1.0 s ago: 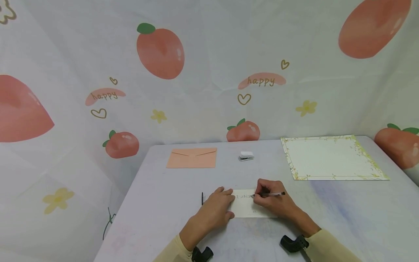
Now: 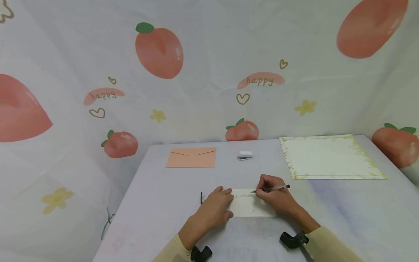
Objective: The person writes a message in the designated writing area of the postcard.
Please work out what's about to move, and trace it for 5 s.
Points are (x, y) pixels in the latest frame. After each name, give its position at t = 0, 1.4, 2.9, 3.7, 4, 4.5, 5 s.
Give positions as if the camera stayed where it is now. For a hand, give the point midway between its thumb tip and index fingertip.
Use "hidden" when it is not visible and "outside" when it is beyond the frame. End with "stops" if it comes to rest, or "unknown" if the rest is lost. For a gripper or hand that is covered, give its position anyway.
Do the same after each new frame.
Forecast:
black and clear pen: (271, 189) (253, 199) stops
right hand: (257, 194) (239, 203) (243, 202) stops

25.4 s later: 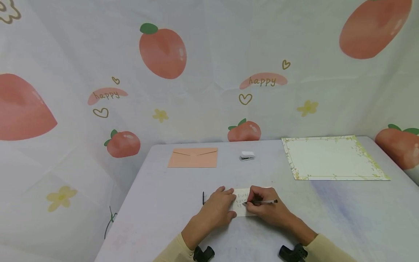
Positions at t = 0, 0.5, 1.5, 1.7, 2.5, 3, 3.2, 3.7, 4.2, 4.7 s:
black and clear pen: (261, 202) (261, 202) (263, 204) (264, 202) stops

